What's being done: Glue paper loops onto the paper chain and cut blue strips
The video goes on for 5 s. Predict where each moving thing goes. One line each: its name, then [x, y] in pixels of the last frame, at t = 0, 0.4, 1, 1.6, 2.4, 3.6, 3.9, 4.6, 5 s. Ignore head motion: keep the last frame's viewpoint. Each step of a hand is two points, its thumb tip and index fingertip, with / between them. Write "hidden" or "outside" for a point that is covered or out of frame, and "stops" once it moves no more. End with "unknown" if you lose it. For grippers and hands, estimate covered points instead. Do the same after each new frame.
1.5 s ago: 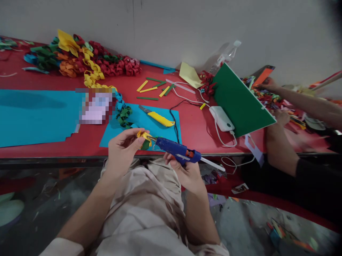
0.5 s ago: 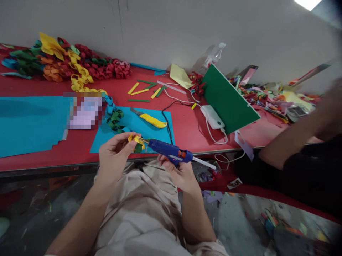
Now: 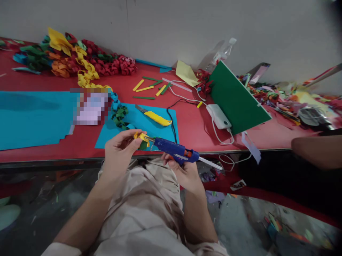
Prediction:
blue hot glue gun: [177, 151] [177, 151] [198, 125] [194, 128] stops
multicolored paper chain: [119, 114] [119, 115] [121, 115] [121, 114] [122, 115] [120, 124] [119, 123] [108, 114] [106, 111]
left hand: [141, 137]/[139, 132] [143, 137]/[141, 132] [141, 135]/[138, 130] [142, 136]/[139, 130] [134, 139]/[147, 132] [117, 149]/[113, 152] [114, 147]/[108, 152] [103, 141]/[104, 144] [111, 135]/[115, 136]
right hand: [169, 160]/[164, 159] [168, 160]/[164, 159] [192, 127]/[194, 127] [160, 151]/[165, 145] [147, 142]/[146, 142] [89, 122]/[89, 123] [92, 113]/[92, 116] [101, 97]/[90, 97] [114, 129]/[118, 125]

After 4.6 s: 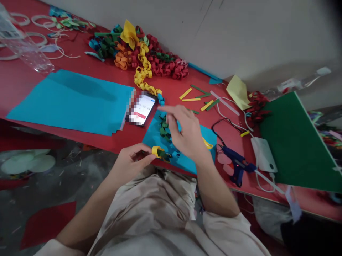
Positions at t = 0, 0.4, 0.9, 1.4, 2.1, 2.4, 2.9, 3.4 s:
multicolored paper chain: [164, 127] [169, 129] [169, 127] [170, 123] [167, 123] stops
left hand: [156, 155]/[153, 155] [167, 154]/[168, 155] [143, 131]/[141, 115] [144, 126]/[128, 102] [142, 117]/[139, 100] [141, 114]/[142, 101] [143, 116]/[141, 107] [143, 119]/[140, 108]
right hand: [172, 117]/[159, 111] [174, 151]/[177, 146] [187, 150]/[188, 150] [187, 147]/[189, 149] [184, 148]/[184, 157] stops

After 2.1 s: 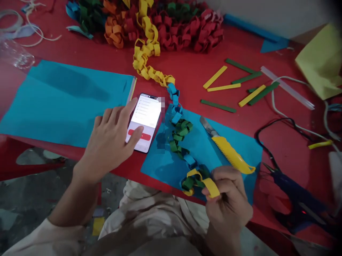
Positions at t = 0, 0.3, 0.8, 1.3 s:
left hand: [142, 128]/[137, 101] [142, 123]/[143, 100] [144, 125]/[143, 108] [145, 128]/[142, 110]

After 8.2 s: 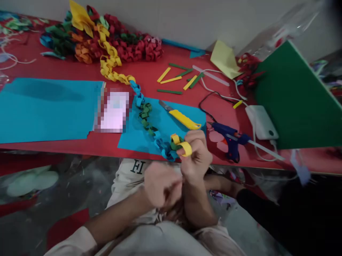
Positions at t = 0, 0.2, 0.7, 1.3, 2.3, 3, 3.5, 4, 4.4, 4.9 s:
multicolored paper chain: [144, 112] [145, 110] [141, 88] [142, 88] [142, 87] [146, 112] stops
green paper strip: [169, 92] [169, 92] [169, 92] [169, 92] [180, 83] [171, 136] [174, 149] [175, 145] [177, 145] [189, 169]
left hand: [186, 185]/[181, 177] [178, 141]/[169, 130] [179, 100]/[172, 103] [165, 86]/[164, 96] [177, 111]/[172, 98] [170, 158]/[183, 152] [172, 174]/[183, 173] [169, 144]/[176, 142] [183, 153]/[193, 150] [208, 182]/[192, 189]
right hand: [182, 147]/[182, 157] [176, 132]/[172, 140] [175, 103]/[176, 107] [203, 109]/[195, 113] [193, 89]/[189, 89] [182, 138]/[175, 137] [185, 132]/[178, 133] [190, 161]/[182, 149] [190, 152]/[188, 156] [199, 167]/[197, 171]

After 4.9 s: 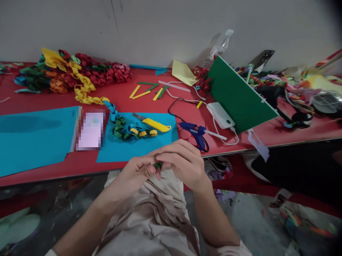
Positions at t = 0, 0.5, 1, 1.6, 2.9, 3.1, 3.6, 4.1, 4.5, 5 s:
blue hot glue gun: [196, 132] [196, 132] [196, 132] [196, 132] [196, 132] [196, 132] [195, 132] [198, 169] [184, 177] [181, 175]
multicolored paper chain: [119, 126] [118, 122] [120, 123] [116, 129] [116, 131] [117, 133] [117, 129] [115, 133] stops
green paper strip: [157, 166] [177, 139] [161, 145] [152, 163] [152, 164] [148, 165] [130, 160] [122, 180] [122, 185] [124, 183]
left hand: [160, 169]/[158, 182] [152, 137]/[151, 129] [149, 147]/[151, 146] [144, 158]/[151, 155] [149, 154]/[152, 145] [149, 154]/[148, 144] [134, 157]/[129, 145] [136, 164]/[129, 154] [138, 167]/[129, 158] [140, 170]/[129, 156]
right hand: [161, 161]/[156, 164] [181, 152]/[181, 154] [173, 151]/[170, 150] [161, 146]/[158, 146] [159, 155]/[154, 153] [158, 160]/[146, 155] [190, 138]/[200, 135] [184, 174]/[181, 165] [173, 181]/[175, 174] [172, 179]/[175, 174]

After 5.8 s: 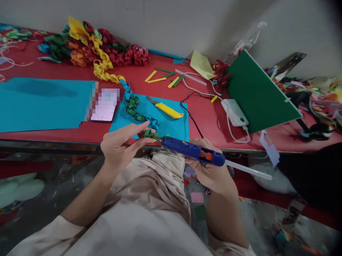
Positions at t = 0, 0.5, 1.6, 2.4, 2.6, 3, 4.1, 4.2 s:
blue hot glue gun: [194, 151] [195, 150] [214, 115] [217, 116] stops
green paper strip: [149, 133] [149, 133] [139, 124] [149, 132] [151, 133] [154, 131] [156, 136] [156, 134]
left hand: [152, 141]/[149, 123] [154, 140]/[150, 123] [142, 128]/[138, 118] [146, 135]/[143, 128] [147, 134]/[149, 132] [147, 136]/[154, 130] [156, 138]/[147, 133] [156, 136]/[149, 132]
right hand: [182, 156]/[185, 153] [183, 156]/[185, 153] [208, 120]/[210, 120] [154, 136]/[155, 133] [154, 136]/[155, 133] [156, 135]/[155, 132] [158, 140]/[158, 141] [158, 138]/[159, 140]

